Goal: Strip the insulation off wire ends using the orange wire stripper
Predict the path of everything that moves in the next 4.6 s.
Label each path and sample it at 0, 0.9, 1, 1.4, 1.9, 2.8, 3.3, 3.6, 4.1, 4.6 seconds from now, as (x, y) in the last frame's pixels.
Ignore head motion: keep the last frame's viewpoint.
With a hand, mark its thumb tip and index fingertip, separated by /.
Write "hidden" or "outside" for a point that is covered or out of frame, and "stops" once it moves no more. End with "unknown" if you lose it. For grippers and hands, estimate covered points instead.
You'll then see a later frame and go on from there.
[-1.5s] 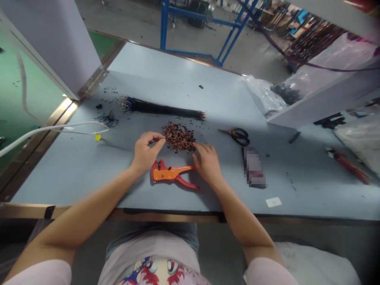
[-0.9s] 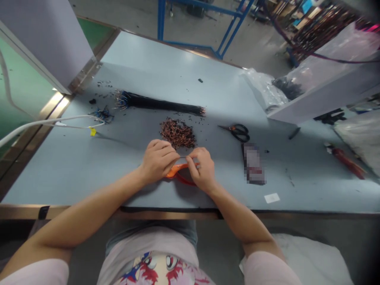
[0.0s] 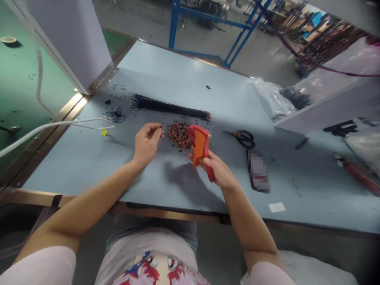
orange wire stripper: (200, 150) (195, 157) (196, 157) (196, 157) stops
single thin black wire: (158, 127) (175, 141) (175, 142) (176, 143) (175, 145) (175, 145) (175, 145) (175, 144) (182, 160) (181, 160)
left hand: (161, 129)/(162, 128) (174, 143)/(177, 144) (174, 144)/(177, 145) (174, 145)/(177, 145) (173, 147)/(176, 147) (173, 147)/(176, 146) (173, 147)/(175, 146) (173, 145)/(174, 145) (183, 159)/(186, 159) (185, 160)/(190, 160)
right hand: (202, 158)/(193, 153) (200, 164)/(186, 167) (200, 165)/(186, 167) (200, 166)/(187, 168) (199, 168)/(187, 170) (198, 169)/(187, 170) (198, 169)/(187, 170) (199, 169)/(186, 169) (201, 170)/(186, 170) (200, 171)/(187, 172)

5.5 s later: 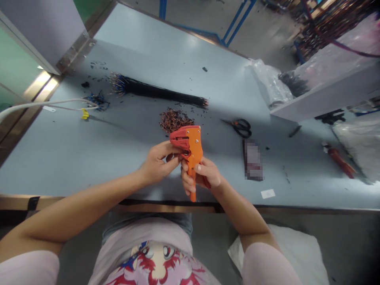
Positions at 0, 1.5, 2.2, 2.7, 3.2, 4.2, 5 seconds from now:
orange wire stripper: (194, 155) (204, 137) (170, 163) (160, 165) (158, 162) (160, 164) (178, 149)
single thin black wire: (175, 155) (152, 135) hidden hidden hidden hidden (149, 128)
left hand: (181, 155)/(187, 155) (156, 137)/(152, 140) (138, 115)/(138, 115) (138, 120)/(138, 120) (144, 131)/(138, 123) (144, 127)/(144, 126) (149, 129)/(151, 129)
right hand: (195, 166)/(187, 169) (206, 139)/(196, 141) (175, 172)/(174, 158) (160, 175)/(166, 161) (159, 173)/(166, 160) (159, 173)/(165, 162) (182, 159)/(170, 154)

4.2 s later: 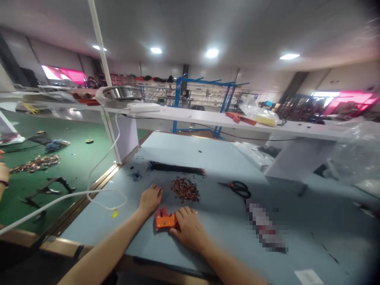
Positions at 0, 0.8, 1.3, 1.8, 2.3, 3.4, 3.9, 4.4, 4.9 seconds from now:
orange wire stripper: (171, 222) (183, 203) (184, 202) (184, 204) (184, 204) (183, 211) (172, 221) (176, 219) (176, 219)
single thin black wire: hidden (165, 187) (166, 188) (170, 192) (169, 193) (158, 182) (172, 201) (179, 210) (179, 203)
left hand: (161, 189)/(161, 189) (165, 188)/(166, 188) (166, 190)/(167, 190) (167, 193)/(170, 193) (168, 194)/(169, 194) (158, 183)/(158, 183) (173, 201)/(174, 203) (179, 211)/(180, 213) (173, 202)/(176, 203)
right hand: (170, 230)/(175, 219) (185, 209)/(178, 208) (187, 211)/(177, 208) (186, 212)/(177, 211) (186, 213)/(177, 211) (183, 220)/(182, 211) (179, 215)/(182, 196) (184, 211)/(182, 214) (188, 205)/(186, 208)

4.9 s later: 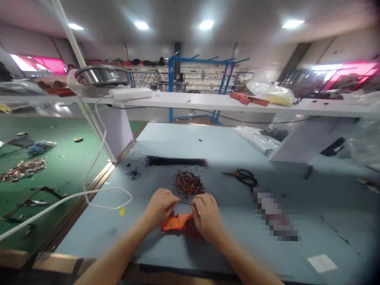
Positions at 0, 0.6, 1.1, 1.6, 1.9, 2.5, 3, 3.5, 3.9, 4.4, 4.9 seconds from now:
orange wire stripper: (180, 222) (180, 222) (180, 222) (180, 222) (180, 222) (180, 222) (180, 222) (180, 222) (183, 219) (190, 200) (189, 201)
single thin black wire: (183, 203) (184, 205) (184, 206) (184, 205) (183, 202) (186, 205) (190, 208) (173, 195) (170, 189) stops
left hand: (177, 201)/(180, 202) (178, 206)/(179, 210) (175, 207)/(180, 207) (180, 208)/(184, 198) (179, 203)/(178, 192) (184, 208)/(176, 214) (187, 213)/(189, 211) (173, 197)/(173, 197) (169, 191)/(170, 191) (170, 192)/(171, 191) (170, 193)/(173, 193)
right hand: (194, 204)/(191, 207) (199, 200)/(196, 203) (200, 202)/(199, 208) (196, 203)/(196, 208) (195, 204)/(194, 207) (198, 204)/(197, 208) (190, 211)/(189, 213) (196, 201)/(196, 203) (187, 227)/(188, 214) (194, 203)/(186, 203) (192, 215)/(183, 206)

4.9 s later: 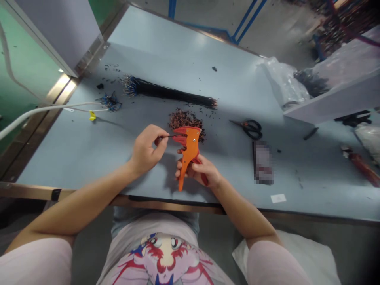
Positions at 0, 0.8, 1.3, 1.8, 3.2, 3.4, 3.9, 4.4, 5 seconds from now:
single thin black wire: (167, 136) (176, 152) (167, 135) (170, 139) (167, 137) (169, 137) (171, 139) (171, 141) (168, 137)
left hand: (165, 138)/(169, 138) (177, 152)/(178, 154) (166, 137)/(167, 138) (168, 141)/(171, 142) (166, 138)/(168, 139) (167, 139)/(169, 140) (170, 140)/(172, 142) (169, 142)/(172, 144) (166, 138)/(169, 138)
right hand: (192, 167)/(180, 153) (190, 172)/(181, 159) (193, 170)/(185, 156) (189, 171)/(184, 160) (196, 162)/(186, 156) (191, 168)/(183, 161) (187, 170)/(183, 165) (185, 170)/(186, 170) (199, 170)/(185, 161)

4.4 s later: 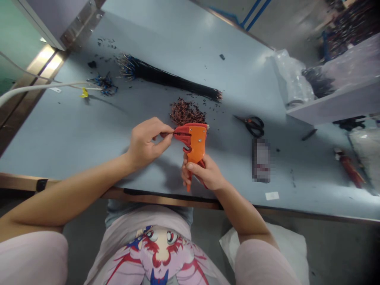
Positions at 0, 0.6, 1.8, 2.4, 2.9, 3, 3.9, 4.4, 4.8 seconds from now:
orange wire stripper: (196, 150) (199, 147) (200, 149) (207, 141) (176, 158) stops
single thin black wire: (172, 133) (169, 128) (173, 134) (167, 124) (179, 142) (182, 145) (183, 139) (157, 95) (185, 137)
left hand: (171, 134)/(174, 137) (167, 130)/(170, 130) (172, 135)/(174, 136) (164, 126)/(164, 126) (175, 143)/(177, 142) (178, 146)/(179, 146) (172, 137)/(172, 139) (145, 100)/(141, 99) (172, 136)/(171, 135)
right hand: (186, 165)/(187, 165) (202, 167)/(186, 156) (192, 162)/(194, 166) (200, 154)/(194, 144) (176, 165)/(181, 150) (184, 156)/(188, 145) (200, 145)/(196, 143) (220, 138)/(213, 135) (206, 145)/(204, 129)

